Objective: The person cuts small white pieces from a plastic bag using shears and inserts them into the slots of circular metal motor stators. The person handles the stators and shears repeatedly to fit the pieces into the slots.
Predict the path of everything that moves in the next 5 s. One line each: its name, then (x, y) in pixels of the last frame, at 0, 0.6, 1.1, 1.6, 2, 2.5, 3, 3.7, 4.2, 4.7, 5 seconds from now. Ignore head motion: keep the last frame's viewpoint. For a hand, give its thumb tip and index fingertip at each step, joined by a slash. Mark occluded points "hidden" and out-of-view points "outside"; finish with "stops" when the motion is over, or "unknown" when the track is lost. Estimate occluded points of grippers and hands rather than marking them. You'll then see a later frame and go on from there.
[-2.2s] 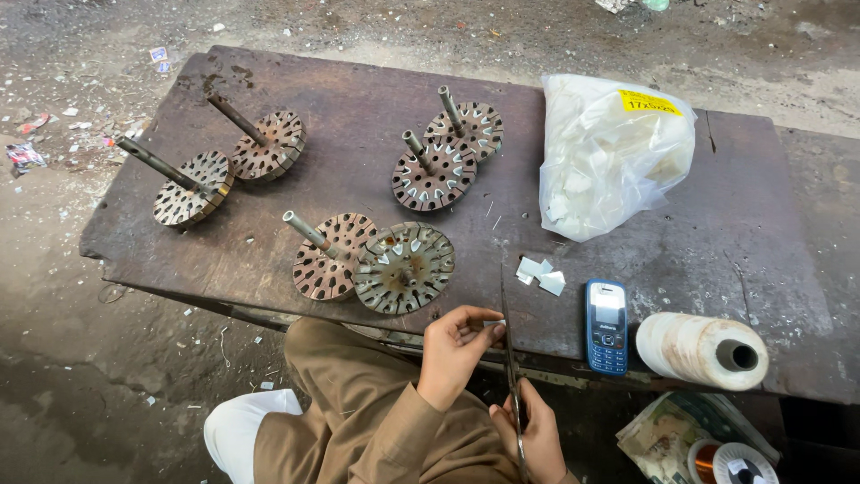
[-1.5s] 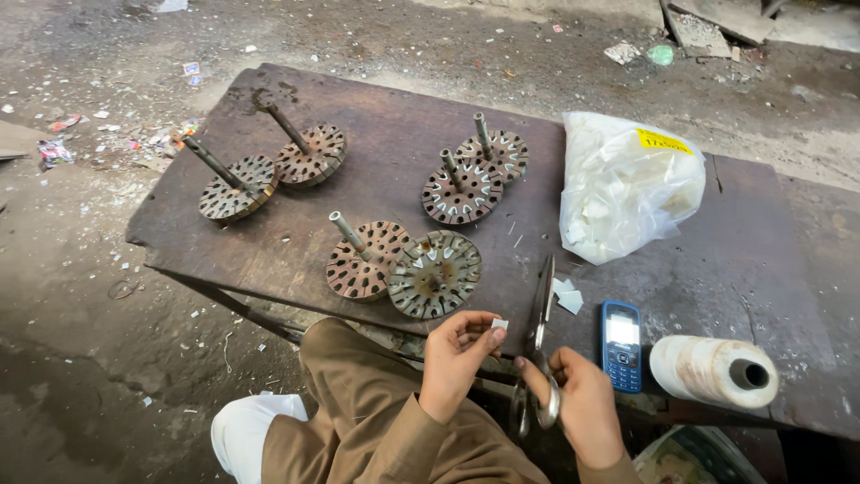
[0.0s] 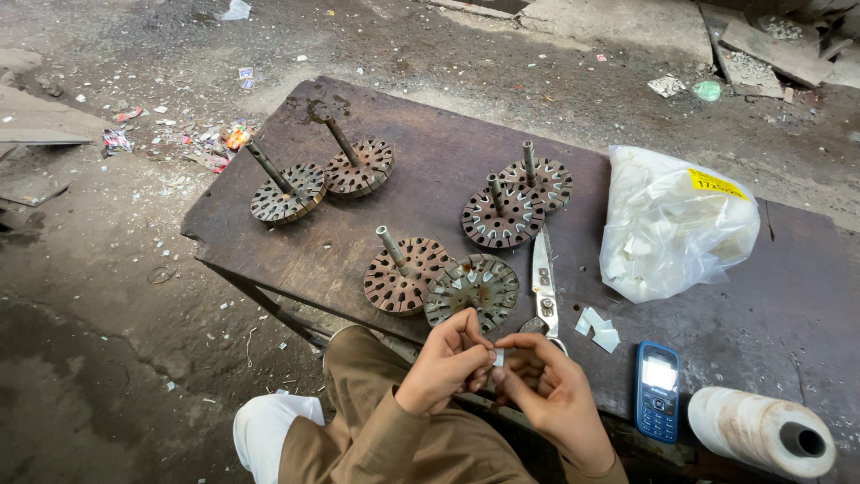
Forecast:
large metal shears: (546, 302) (546, 302) (546, 302) (546, 302) (546, 302) (547, 309) (555, 377) (557, 422) (552, 415) stops
small white insulation piece: (497, 356) (497, 276) (482, 278) (478, 279) (485, 280) hidden hidden hidden hidden hidden hidden
small white insulation piece: hidden hidden hidden hidden hidden hidden (606, 317) (593, 321) (553, 361) stops
left hand: (492, 350)/(478, 345) (496, 249)/(499, 243) (475, 282)/(466, 251) (470, 278)/(462, 252) (478, 283)/(471, 250) (470, 263)/(458, 237) (599, 319)/(612, 309) (598, 332)/(607, 318) (553, 367)/(554, 356) stops
right hand: (500, 374)/(499, 348) (501, 278)/(504, 277) (490, 282)/(499, 252) (483, 276)/(494, 255) (494, 280)/(503, 256) (519, 369)/(541, 351) (539, 430)/(573, 427) (535, 463)/(531, 473) (518, 446)/(538, 450) (529, 445)/(552, 461) (530, 434)/(551, 460)

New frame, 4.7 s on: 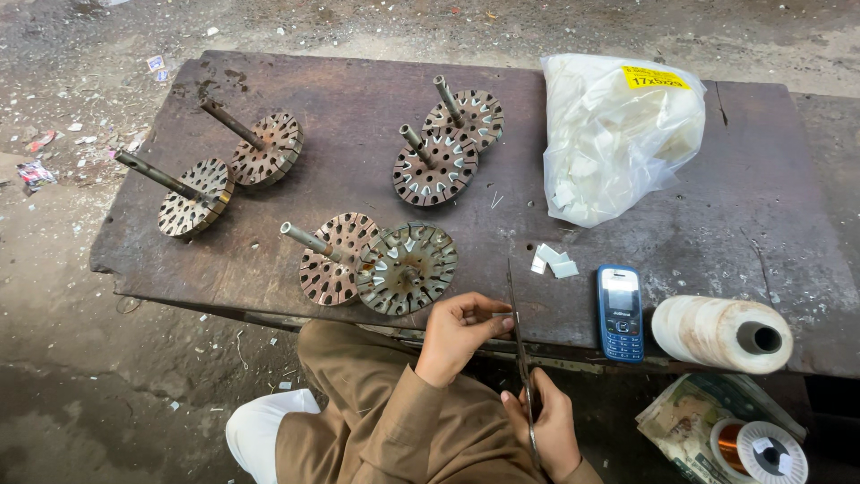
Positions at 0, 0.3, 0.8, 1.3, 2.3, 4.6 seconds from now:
large metal shears: (521, 360) (523, 356) (514, 317) (500, 300) (539, 304) (513, 336)
small white insulation piece: (505, 316) (509, 314) (490, 291) (454, 290) (472, 310) (510, 264)
left hand: (506, 323)/(506, 311) (508, 320)/(506, 309) (475, 305)/(473, 274) (457, 296)/(458, 272) (466, 315)/(469, 293) (503, 257)/(505, 234)
right hand: (502, 394)/(527, 404) (503, 383)/(526, 403) (493, 360)/(510, 373) (491, 338)/(510, 350) (491, 336)/(499, 327) (491, 388)/(506, 374)

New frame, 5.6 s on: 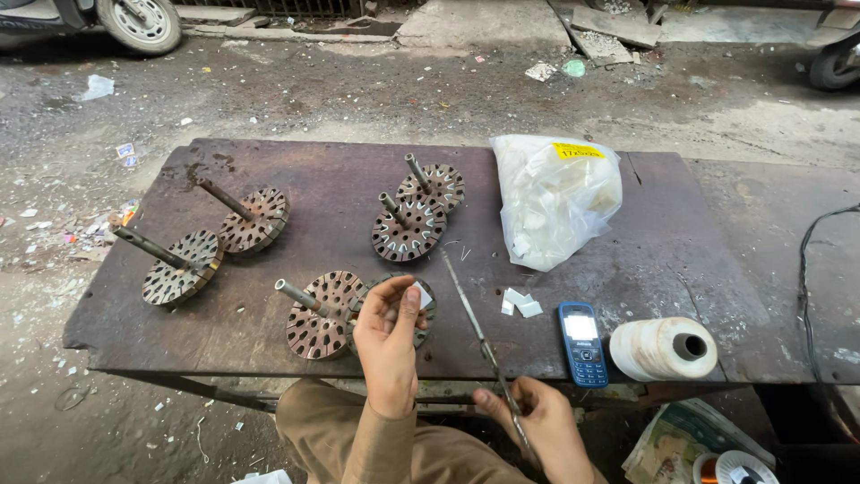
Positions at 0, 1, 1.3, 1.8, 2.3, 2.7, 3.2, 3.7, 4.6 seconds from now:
large metal shears: (489, 354) (392, 299) (392, 299) (392, 299) (392, 299) (392, 299) (392, 299) (459, 331) (481, 429)
small white insulation piece: (422, 296) (448, 341) (436, 349) (398, 305) (383, 289) (387, 296) (382, 295) hidden hidden
left hand: (416, 293)/(413, 280) (442, 346)/(443, 338) (432, 347)/(420, 352) (368, 299)/(364, 293) (366, 282)/(364, 274) (377, 298)/(360, 280) (375, 298)/(354, 280) (499, 297)/(498, 288) (522, 284)/(515, 276)
right hand: (479, 396)/(514, 423) (455, 339)/(451, 327) (443, 341)/(442, 337) (402, 318)/(402, 304) (396, 294)/(402, 279) (396, 301)/(393, 271) (388, 298)/(390, 273) (476, 374)/(487, 348) (466, 456)/(490, 457)

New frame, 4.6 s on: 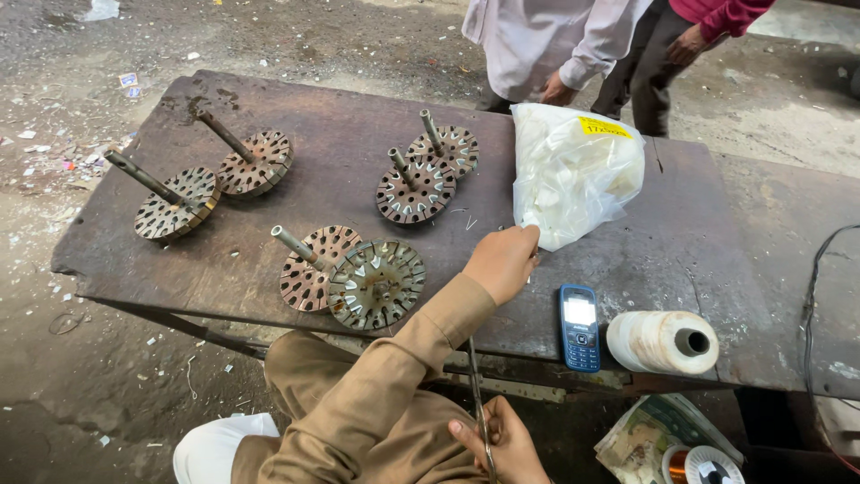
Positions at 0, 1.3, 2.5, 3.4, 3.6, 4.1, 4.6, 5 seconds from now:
large metal shears: (477, 397) (482, 356) (498, 302) (401, 379) (397, 368) (401, 376) (401, 382) (478, 292)
small white insulation piece: hidden (469, 318) (445, 335) (351, 292) (353, 294) (368, 304) (358, 292) (389, 303)
left hand: (538, 259)/(531, 250) (465, 323)/(466, 314) (435, 342)/(430, 334) (347, 291)/(340, 278) (347, 296)/(339, 280) (361, 306)/(352, 287) (350, 295)/(345, 281) (389, 313)/(383, 299)
right hand: (458, 421)/(481, 424) (453, 404)/(478, 406) (460, 345)/(480, 324) (423, 391)/(421, 374) (420, 407)/(419, 385) (437, 419)/(428, 386) (423, 414)/(428, 420) (471, 315)/(511, 336)

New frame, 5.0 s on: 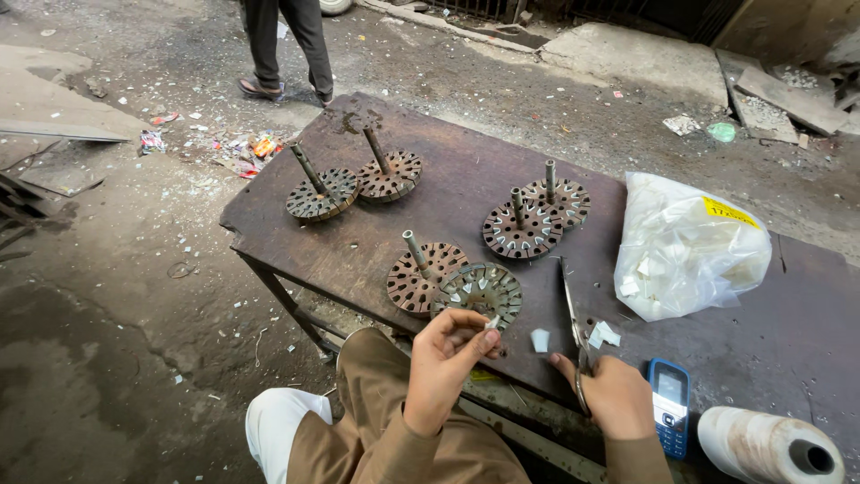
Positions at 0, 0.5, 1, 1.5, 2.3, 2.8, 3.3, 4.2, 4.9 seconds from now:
large metal shears: (578, 336) (567, 301) (567, 301) (567, 301) (567, 301) (567, 301) (567, 301) (570, 423) (562, 414)
small white insulation piece: (492, 324) (504, 332) (502, 353) (499, 297) (497, 290) (496, 292) hidden hidden hidden
small white insulation piece: (540, 340) (540, 340) (540, 340) (540, 340) (540, 340) (540, 340) (540, 340) (508, 405) (540, 366)
left hand: (490, 333)/(486, 319) (495, 340)/(497, 326) (497, 349)/(484, 349) (471, 282)/(472, 271) (491, 284)/(485, 261) (491, 289)/(484, 263) (489, 291)/(478, 263) (504, 402)/(505, 393) (542, 371)/(540, 358)
right hand: (553, 360)/(589, 392) (517, 348)/(512, 337) (507, 351)/(504, 342) (499, 307)/(503, 300) (504, 294)/(522, 282) (499, 294)/(516, 280) (513, 313)/(528, 297) (535, 446)/(551, 465) (514, 450)/(540, 457)

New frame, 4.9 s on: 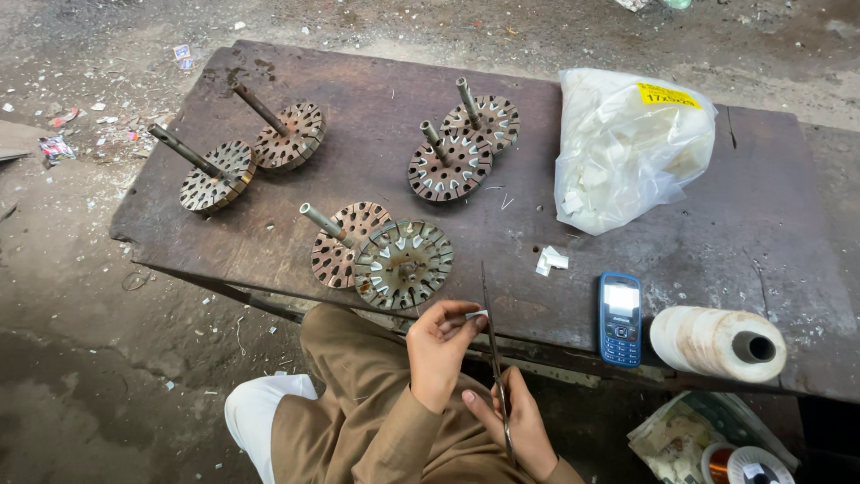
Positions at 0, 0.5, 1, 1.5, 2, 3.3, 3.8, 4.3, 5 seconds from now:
large metal shears: (496, 363) (497, 367) (539, 339) (552, 316) (528, 338) (432, 390) (437, 393) stops
small white insulation piece: (477, 315) (478, 319) (480, 333) (480, 347) (454, 325) (407, 321) (407, 312) (393, 308) (407, 314)
left hand: (479, 320)/(475, 307) (479, 324)/(476, 309) (472, 336)/(474, 321) (471, 344)/(472, 333) (449, 326)/(454, 308) (403, 312)/(397, 284) (403, 317)/(400, 294) (394, 307)/(393, 291) (404, 318)/(400, 297)
right hand: (470, 399)/(497, 399) (485, 405)/(503, 410) (492, 366)/(504, 361) (495, 349)/(511, 335) (489, 378)/(488, 371) (455, 442)/(438, 402) (462, 430)/(441, 395) (450, 436)/(453, 383) (459, 453)/(449, 380)

